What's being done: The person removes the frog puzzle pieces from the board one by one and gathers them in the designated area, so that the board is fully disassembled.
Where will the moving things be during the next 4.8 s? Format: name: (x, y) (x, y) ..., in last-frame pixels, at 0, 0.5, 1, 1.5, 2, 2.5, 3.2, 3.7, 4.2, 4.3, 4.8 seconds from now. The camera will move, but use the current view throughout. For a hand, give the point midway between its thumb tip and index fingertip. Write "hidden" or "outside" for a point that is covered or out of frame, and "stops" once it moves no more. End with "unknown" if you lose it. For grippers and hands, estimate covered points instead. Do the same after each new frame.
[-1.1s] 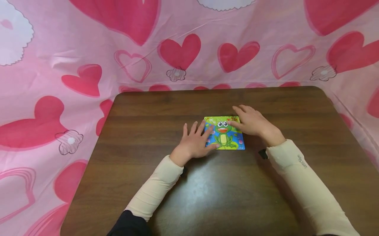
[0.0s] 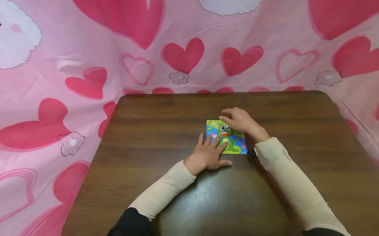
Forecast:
green and blue corner puzzle piece with a flower: (213, 127) (213, 127) (213, 126) (213, 126) (213, 126) (212, 126) (213, 125) (218, 120) (239, 117) (245, 116) (266, 118)
right hand: (222, 115) (217, 116) (216, 120) (216, 121) (217, 120) (216, 121) (214, 121) (220, 114) (241, 110) (247, 110) (268, 111)

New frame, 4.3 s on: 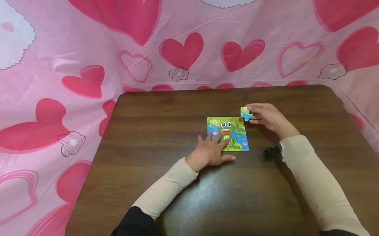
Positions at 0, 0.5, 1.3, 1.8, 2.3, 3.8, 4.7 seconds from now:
green and blue corner puzzle piece with a flower: (246, 113) (268, 115) (266, 119) (264, 121) (263, 121) hidden (262, 121)
right hand: (248, 107) (270, 108) (268, 112) (266, 114) (270, 113) (241, 109) (226, 112)

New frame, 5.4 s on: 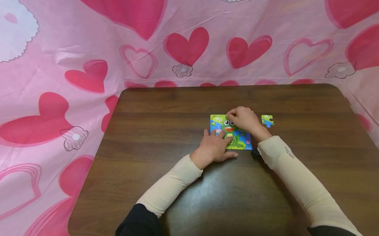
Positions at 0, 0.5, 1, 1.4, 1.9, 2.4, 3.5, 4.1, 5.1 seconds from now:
puzzle piece with frog eyes: (228, 122) (227, 122) (228, 122) (228, 122) (229, 122) (230, 121) (229, 114) (244, 111) (293, 110)
right hand: (227, 116) (228, 118) (228, 119) (228, 118) (228, 117) (230, 116) (231, 107) (245, 103) (298, 102)

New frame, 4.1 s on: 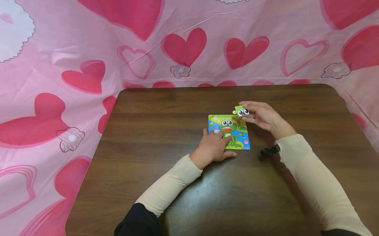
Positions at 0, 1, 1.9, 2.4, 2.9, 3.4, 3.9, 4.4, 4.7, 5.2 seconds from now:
puzzle piece with frog eyes: (242, 111) (290, 110) (287, 115) (287, 120) stops
right hand: (243, 104) (295, 102) (292, 108) (291, 112) (293, 113) (300, 111) (295, 107) (272, 102) (259, 102) (245, 103)

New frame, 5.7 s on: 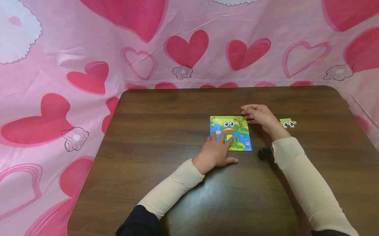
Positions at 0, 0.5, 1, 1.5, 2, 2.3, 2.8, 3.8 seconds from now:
green corner puzzle piece with a tree: (240, 122) (240, 122) (239, 123) (239, 122) (239, 122) (240, 122) (241, 121) (246, 112)
right hand: (243, 108) (242, 112) (240, 116) (238, 116) (239, 118) (241, 118) (241, 117) (247, 105)

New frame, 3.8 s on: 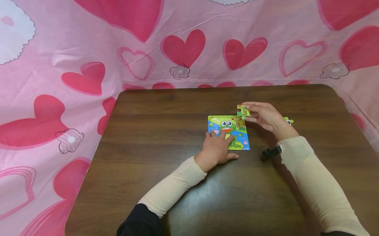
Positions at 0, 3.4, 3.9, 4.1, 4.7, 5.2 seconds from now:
green corner puzzle piece with a tree: (243, 111) hidden (300, 120) stops
left hand: (237, 147) (237, 147) (237, 147) (237, 147) (234, 144) (222, 131)

